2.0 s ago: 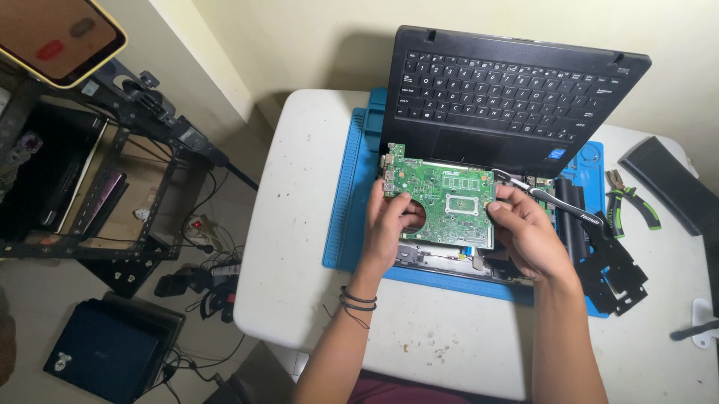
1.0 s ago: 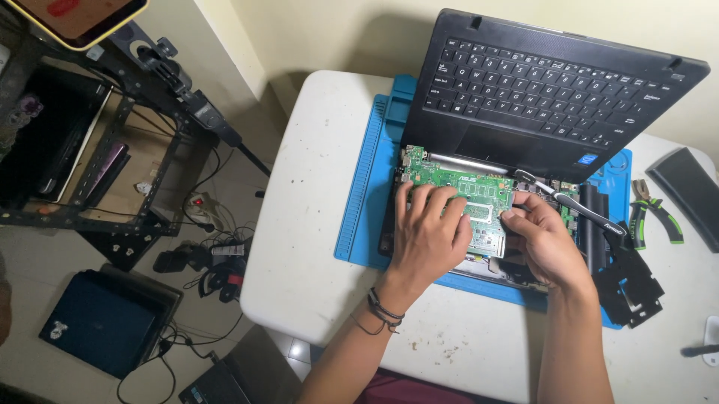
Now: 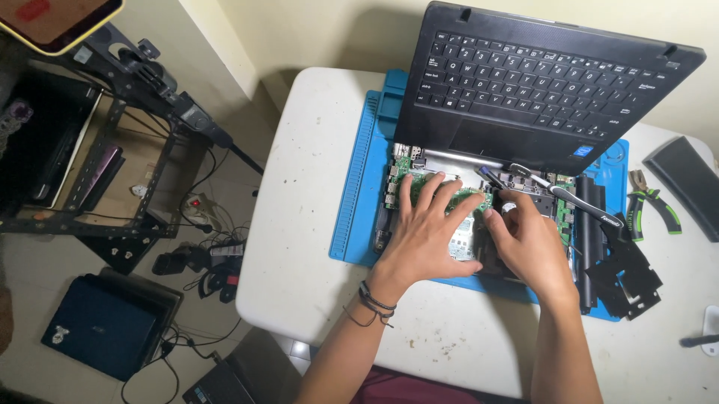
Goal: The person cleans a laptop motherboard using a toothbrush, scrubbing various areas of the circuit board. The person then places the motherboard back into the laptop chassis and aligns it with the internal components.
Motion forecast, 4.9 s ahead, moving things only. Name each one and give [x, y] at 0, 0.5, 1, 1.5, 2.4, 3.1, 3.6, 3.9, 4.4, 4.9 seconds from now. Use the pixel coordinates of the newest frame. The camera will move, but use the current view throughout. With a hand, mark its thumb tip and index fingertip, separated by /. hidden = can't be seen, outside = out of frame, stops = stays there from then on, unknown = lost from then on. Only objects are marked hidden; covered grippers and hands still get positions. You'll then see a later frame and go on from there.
left hand: [475, 266]/[482, 198] [463, 268]/[483, 195] [464, 261]/[483, 200] [464, 258]/[479, 206] [461, 257]/[476, 208] stops
right hand: [488, 211]/[502, 197] [497, 246]/[503, 196] [505, 237]/[506, 195] [503, 240]/[503, 197] [506, 230]/[511, 214] [507, 232]/[513, 217] [509, 233]/[513, 217] [510, 232]/[513, 217] [496, 261]/[496, 229] [501, 255]/[498, 246]

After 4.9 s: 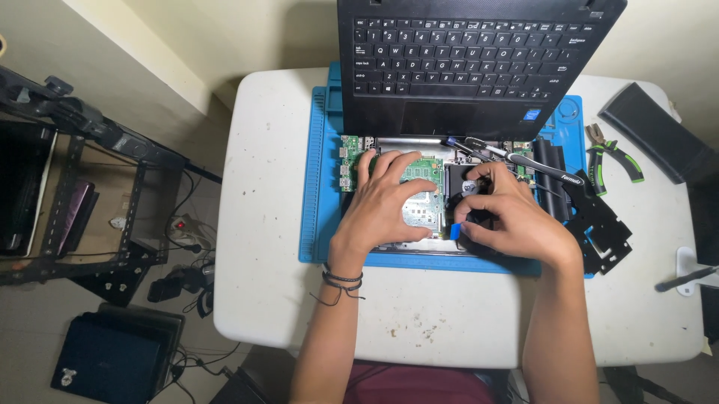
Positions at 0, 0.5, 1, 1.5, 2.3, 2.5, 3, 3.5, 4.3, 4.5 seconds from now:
left hand: [427, 235]/[432, 191] [429, 236]/[434, 193] [429, 236]/[434, 195] [429, 237]/[432, 195] [430, 235]/[437, 192] [431, 233]/[436, 189] [430, 236]/[434, 192] [431, 234]/[426, 180] [372, 186]/[359, 144] [369, 184]/[361, 144]
right hand: [464, 232]/[461, 224] [470, 227]/[461, 221] [468, 228]/[461, 221] [467, 227]/[459, 221] [466, 222]/[463, 224] [467, 221]/[463, 225] [468, 222]/[463, 225] [469, 221]/[465, 225] [405, 158]/[404, 152] [389, 149]/[386, 143]

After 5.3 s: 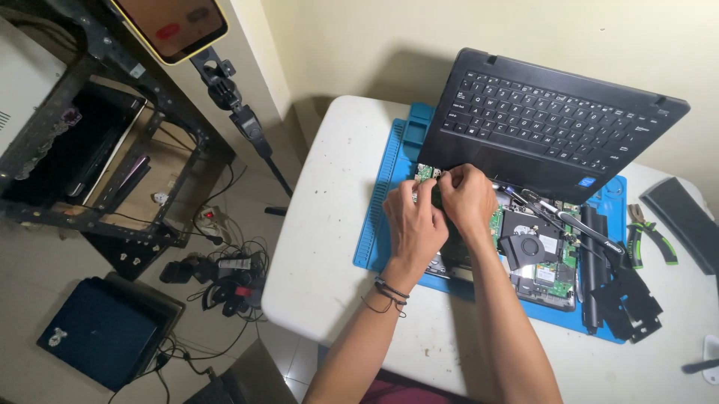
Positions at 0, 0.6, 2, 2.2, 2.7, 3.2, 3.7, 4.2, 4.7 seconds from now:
left hand: [427, 210]/[434, 185] [426, 209]/[433, 194] [427, 211]/[432, 201] [427, 210]/[430, 195] [409, 202]/[421, 186] [418, 208]/[434, 195] [426, 226]/[447, 205] [428, 223]/[442, 210] [428, 225]/[439, 212]
right hand: [446, 177]/[448, 182] [453, 172]/[454, 177] [441, 192]/[441, 182] [441, 191]/[441, 180] [444, 199]/[442, 178] [496, 225]/[497, 205] [504, 227]/[509, 210] [505, 225]/[506, 205] [504, 225]/[502, 204]

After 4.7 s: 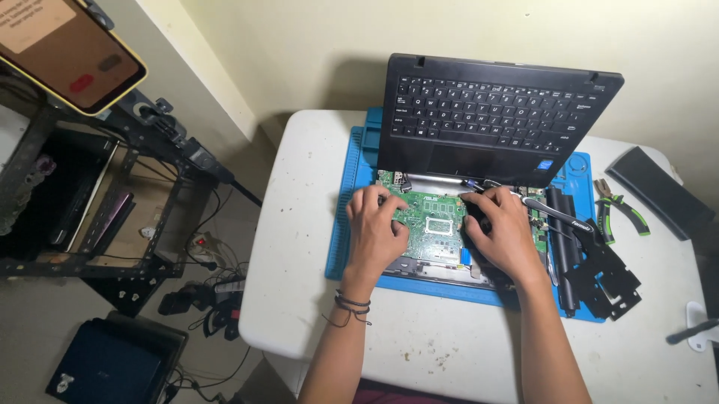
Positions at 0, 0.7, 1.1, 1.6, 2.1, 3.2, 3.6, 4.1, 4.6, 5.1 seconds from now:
left hand: [394, 228]/[402, 214] [413, 231]/[405, 212] [432, 239]/[410, 208] [446, 242]/[414, 208] [453, 243]/[448, 201] [452, 235]/[446, 195] [450, 236]/[445, 196] [438, 237]/[428, 211] [443, 239]/[433, 216] [444, 238]/[433, 217]
right hand: [467, 219]/[464, 198] [466, 219]/[462, 197] [467, 219]/[463, 198] [466, 218]/[464, 195] [468, 220]/[467, 196] [477, 223]/[475, 194] [536, 215]/[526, 210] [474, 215]/[470, 205] stops

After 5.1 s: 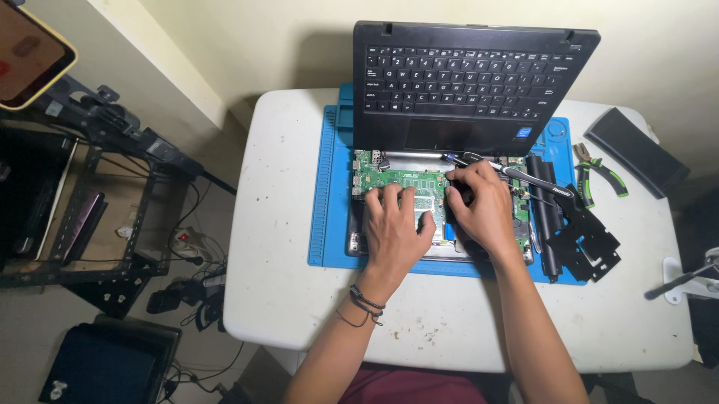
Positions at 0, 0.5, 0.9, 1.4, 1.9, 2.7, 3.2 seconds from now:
left hand: [425, 216]/[413, 195] [420, 216]/[404, 192] [420, 217]/[402, 191] [414, 217]/[401, 192] [409, 218]/[384, 182] [407, 214]/[380, 176] [404, 209]/[380, 180]
right hand: [449, 190]/[448, 177] [440, 187]/[433, 170] [439, 188]/[432, 171] [428, 183]/[426, 169] [387, 174]/[377, 159] [383, 166]/[381, 160] [386, 163]/[369, 153]

